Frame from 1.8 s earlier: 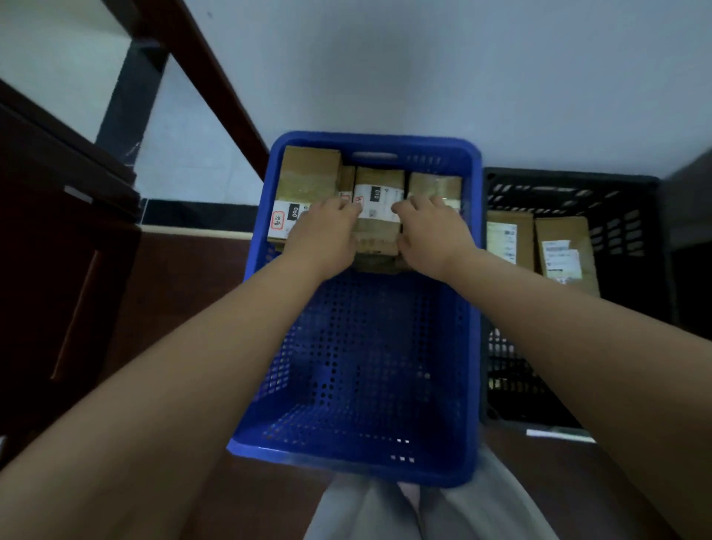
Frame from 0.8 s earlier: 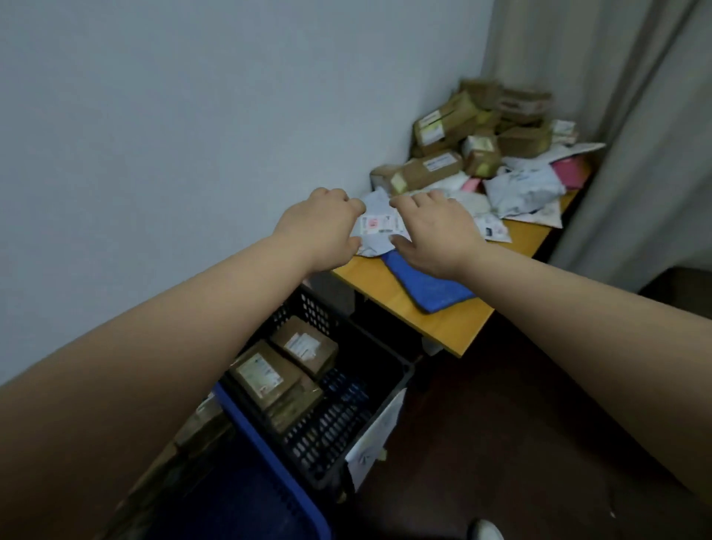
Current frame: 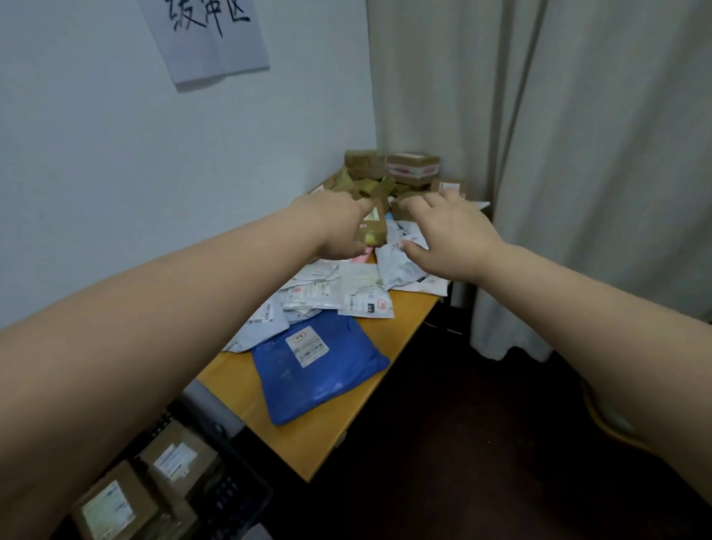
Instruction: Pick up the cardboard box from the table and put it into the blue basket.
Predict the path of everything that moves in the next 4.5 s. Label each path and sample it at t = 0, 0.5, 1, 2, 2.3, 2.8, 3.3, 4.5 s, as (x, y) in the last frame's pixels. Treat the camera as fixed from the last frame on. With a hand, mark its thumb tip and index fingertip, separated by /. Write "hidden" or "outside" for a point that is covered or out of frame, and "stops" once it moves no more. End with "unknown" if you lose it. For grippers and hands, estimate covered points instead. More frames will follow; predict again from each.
large taped cardboard box with white-yellow label: (334, 184) (334, 184) (334, 184) (330, 201) (327, 194) (333, 209) (328, 223) (293, 289)
left hand: (368, 244)/(370, 205) (382, 206)/(383, 177) (369, 204)/(362, 189) (335, 203)/(321, 189) (326, 198)/(309, 189) (312, 188)/(299, 199) (300, 196)/(303, 216) (300, 269)/(281, 286)
right hand: (399, 239)/(403, 199) (412, 199)/(413, 177) (391, 189)/(393, 174) (343, 185)/(352, 178) (348, 171)/(346, 169) (353, 171)/(345, 173) (352, 192)/(346, 192) (313, 255)/(308, 262)

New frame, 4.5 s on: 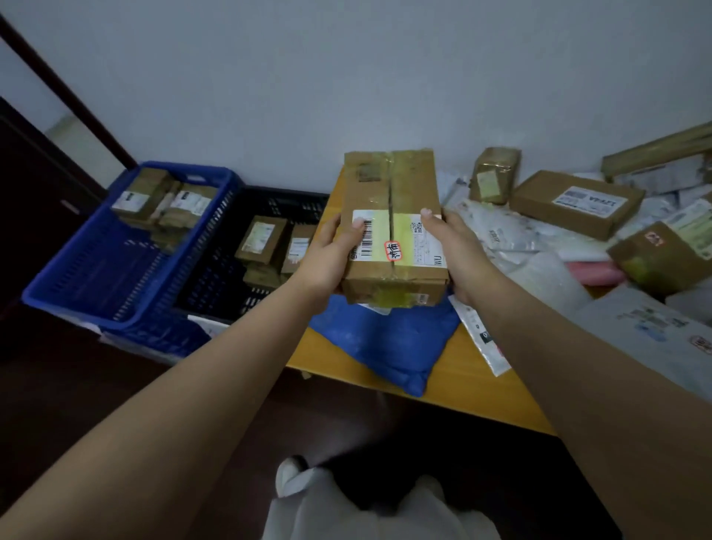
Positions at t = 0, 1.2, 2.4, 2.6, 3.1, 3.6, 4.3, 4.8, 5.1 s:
large taped cardboard box with white-yellow label: (393, 226) (135, 252) (175, 195) (187, 195) (205, 197) (205, 198) (204, 209) stops
left hand: (362, 217)/(352, 213) (82, 241)/(103, 242) (144, 200)/(148, 193) (157, 201)/(160, 192) (176, 204)/(178, 192) (176, 205)/(177, 195) (113, 199)/(120, 193) (67, 156)/(81, 156) (105, 196)/(127, 190)
right hand: (419, 213)/(416, 215) (139, 234)/(142, 239) (153, 190)/(178, 195) (171, 192)/(195, 192) (194, 202)/(214, 187) (196, 209)/(214, 188) (143, 207)/(162, 190) (113, 197)/(139, 177) (147, 248)/(176, 220)

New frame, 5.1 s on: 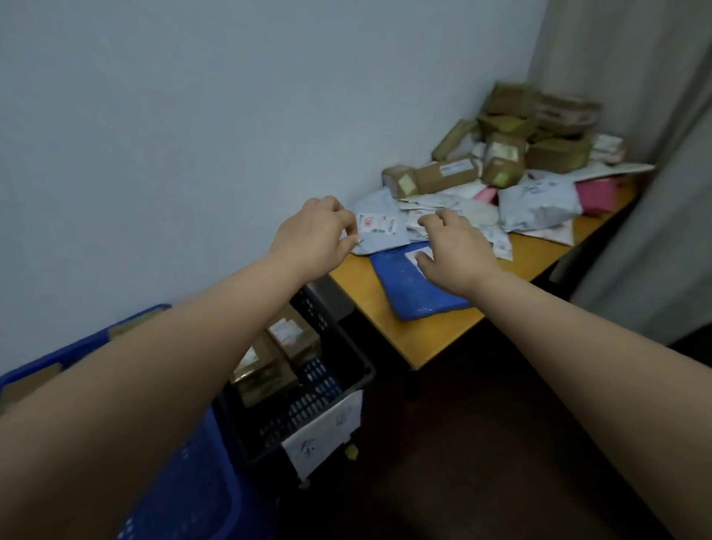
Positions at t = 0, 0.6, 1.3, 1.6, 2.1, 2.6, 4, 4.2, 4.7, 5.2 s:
small cardboard box with yellowish label and red sticker: (504, 159) (504, 159) (504, 159) (504, 159) (504, 159) (507, 160) (494, 150) (479, 169) (457, 219) (344, 272)
left hand: (360, 232)/(352, 229) (580, 234)/(565, 217) (544, 184)/(536, 169) (538, 175)/(527, 163) (531, 154)/(519, 144) (511, 161)/(490, 152) (508, 164)/(483, 153) (494, 179)/(467, 170) (481, 228)/(457, 225) (367, 288)/(333, 286)
right hand: (417, 248)/(422, 216) (629, 245)/(635, 219) (584, 192)/(586, 178) (576, 186)/(578, 174) (560, 154)/(557, 151) (528, 163)/(528, 168) (517, 156)/(514, 147) (503, 172)/(499, 160) (481, 218)/(470, 212) (371, 273)/(364, 263)

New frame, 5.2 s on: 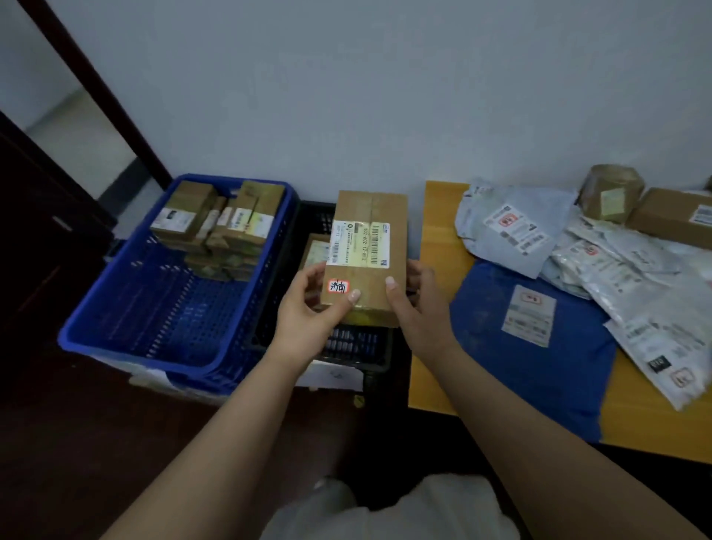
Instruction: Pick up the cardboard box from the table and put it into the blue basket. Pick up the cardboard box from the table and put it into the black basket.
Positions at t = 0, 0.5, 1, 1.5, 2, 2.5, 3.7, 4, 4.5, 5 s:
small cardboard box with yellowish label and red sticker: (366, 256) (285, 247) (253, 231) (197, 221) (163, 221) (198, 194) (209, 200) (209, 200) hidden hidden
left hand: (356, 291)/(332, 263) (272, 272)/(258, 257) (243, 247)/(230, 240) (183, 236)/(173, 226) (151, 241)/(146, 232) (186, 213)/(181, 204) (198, 219)/(194, 210) (188, 214)/(192, 200) (172, 154)/(191, 127) outside
right hand: (385, 278)/(400, 261) (302, 261)/(316, 248) (267, 237)/(282, 231) (206, 228)/(224, 227) (158, 231)/(188, 223) (193, 209)/(223, 200) (224, 233)/(242, 195) (229, 228)/(248, 199) (219, 171)/(248, 145) outside

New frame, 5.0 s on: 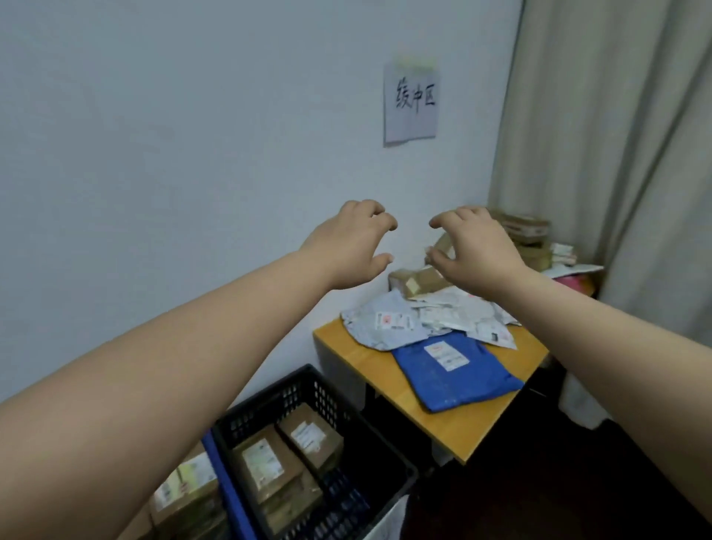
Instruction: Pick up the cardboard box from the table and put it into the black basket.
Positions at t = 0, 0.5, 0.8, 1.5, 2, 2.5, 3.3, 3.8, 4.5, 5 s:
cardboard box with white label and red-printed white tape: (525, 228) (525, 228) (525, 228) (525, 228) (525, 228) (525, 228) (523, 224) (534, 202) (513, 202) (492, 227)
left hand: (393, 250)/(395, 217) (626, 151)/(630, 118) (649, 162)/(646, 137) (557, 183)/(557, 168) (546, 202)/(543, 192) (543, 212)/(537, 209) (528, 223)/(520, 224) (539, 208)/(533, 200) (519, 212)/(512, 203) (513, 236)/(498, 230)
right hand: (427, 245)/(433, 218) (673, 128)/(674, 106) (701, 138)/(699, 122) (597, 180)/(597, 174) (577, 200)/(576, 197) (557, 212)/(557, 210) (545, 214)/(543, 220) (554, 207)/(555, 205) (536, 209)/(536, 202) (519, 236)/(513, 227)

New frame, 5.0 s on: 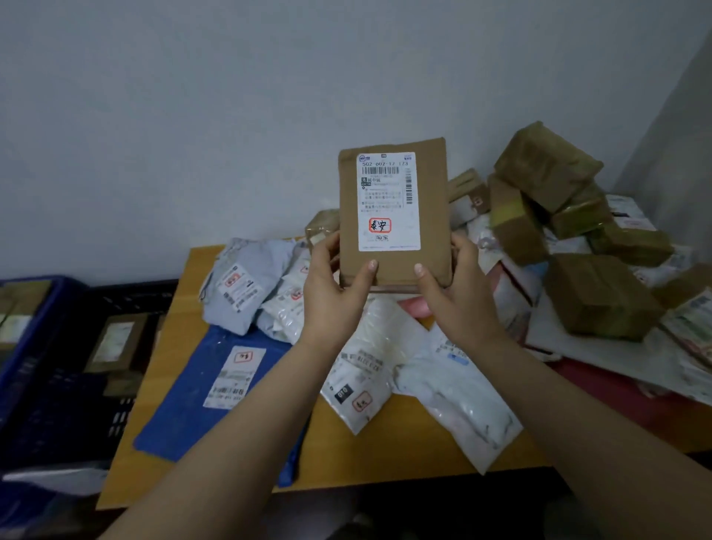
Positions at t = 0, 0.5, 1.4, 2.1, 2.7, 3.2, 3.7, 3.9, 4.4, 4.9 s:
cardboard box with white label and red-printed white tape: (395, 214) (293, 276) (54, 398) (46, 377) (93, 362) (142, 324) (123, 323) (103, 328) stops
left hand: (374, 261)/(347, 232) (276, 321)/(246, 295) (4, 446)/outside (21, 397)/(23, 390) (77, 374)/(80, 373) (126, 357)/(128, 342) (106, 354)/(110, 336) (80, 344)/(89, 331) (58, 287)/(75, 272) (121, 310)/(141, 290)
right hand: (418, 264)/(443, 232) (329, 306)/(342, 280) (92, 414)/(121, 396) (71, 380)/(95, 369) (108, 368)/(135, 363) (150, 351)/(175, 334) (141, 353)/(162, 332) (122, 349)/(144, 328) (87, 295)/(106, 280) (150, 320)/(172, 302)

